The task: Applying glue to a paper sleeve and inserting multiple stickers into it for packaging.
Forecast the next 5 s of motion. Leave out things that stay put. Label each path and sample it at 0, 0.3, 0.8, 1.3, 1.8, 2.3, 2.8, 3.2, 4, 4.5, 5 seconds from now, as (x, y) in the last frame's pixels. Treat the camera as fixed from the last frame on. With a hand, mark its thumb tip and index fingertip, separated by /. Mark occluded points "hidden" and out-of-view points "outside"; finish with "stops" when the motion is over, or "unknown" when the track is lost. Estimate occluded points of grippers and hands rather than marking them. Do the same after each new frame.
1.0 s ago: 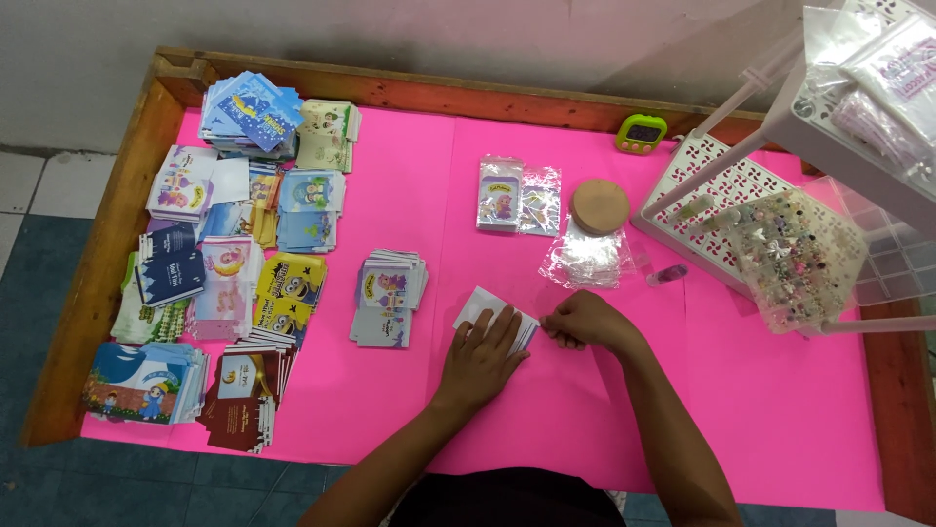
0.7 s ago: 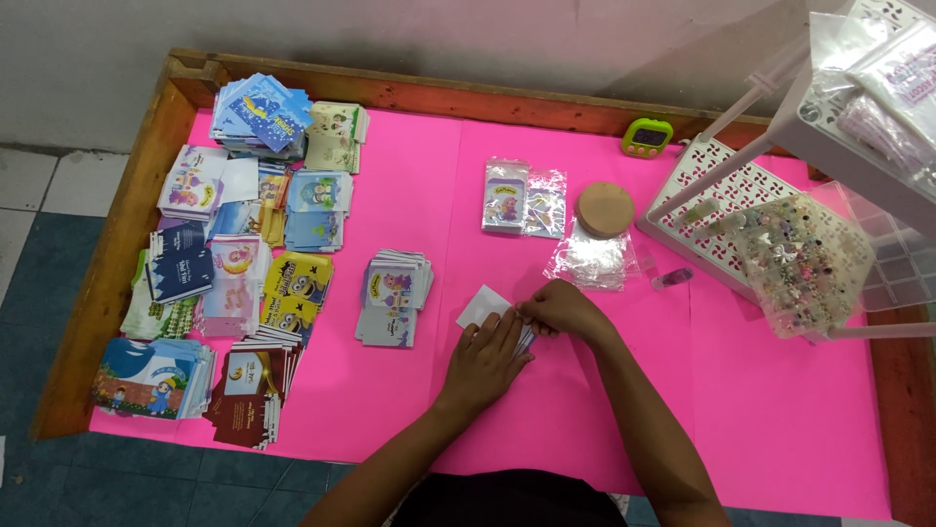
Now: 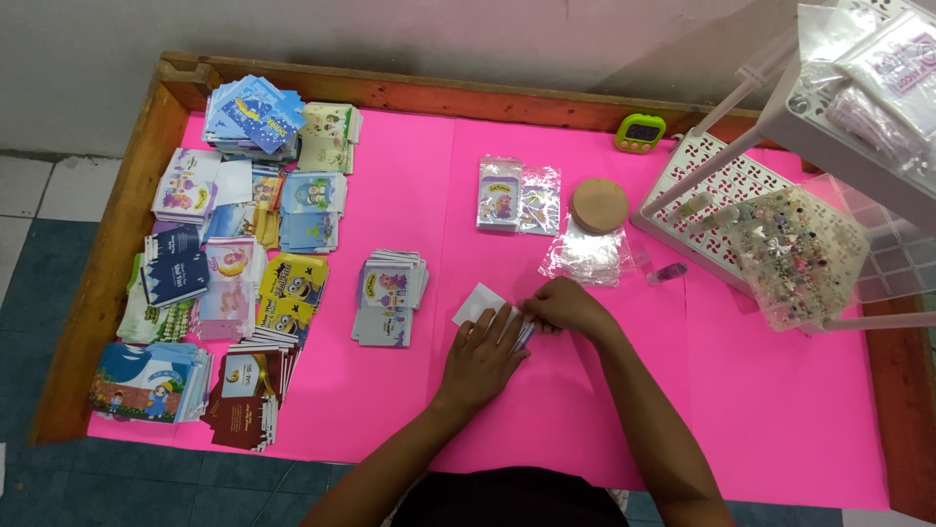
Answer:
white paper sleeve with purple print: (491, 318) (493, 320) (496, 323) (494, 323) (506, 318) (514, 328) (515, 332) (514, 335) (506, 352) stops
left hand: (528, 352)/(519, 317) (532, 353)/(513, 316) (530, 355)/(517, 318) (529, 355)/(516, 318) (531, 359)/(530, 334) (517, 345)/(516, 320) (506, 343)/(498, 307) (507, 342)/(494, 301) (495, 351)/(492, 349) (493, 351)/(493, 350) (495, 353)/(500, 340)
right hand: (522, 309)/(532, 324) (520, 313)/(528, 326) (543, 320)/(552, 336) (541, 327)/(550, 341) (530, 298)/(529, 283) (527, 315)/(528, 300) (513, 324)/(522, 298) (510, 340)/(523, 298) (505, 325)/(511, 336) (497, 333)/(506, 348) (532, 340)/(540, 355)

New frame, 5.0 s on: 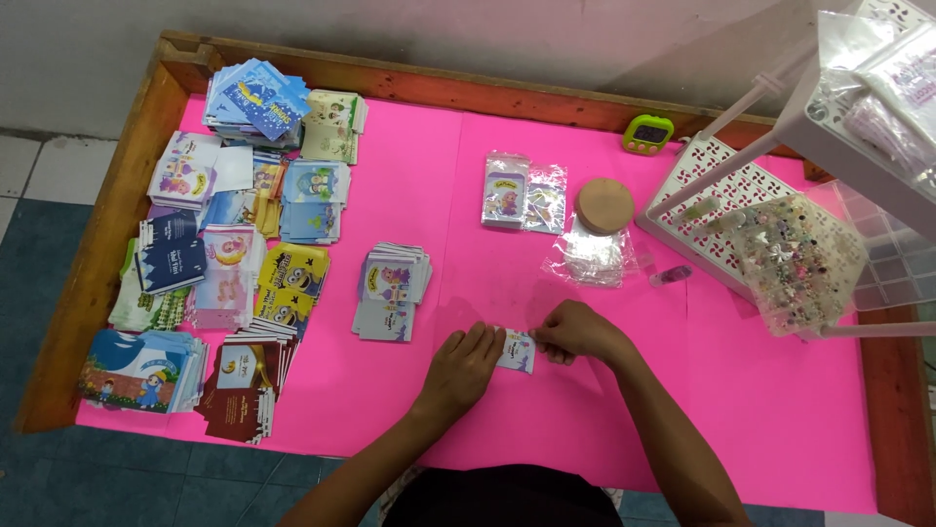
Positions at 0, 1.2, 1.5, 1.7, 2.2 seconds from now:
right hand: (533, 337)/(541, 352) (531, 332)/(541, 347) (497, 329)/(508, 342) (499, 328)/(510, 341) (536, 328)/(545, 344)

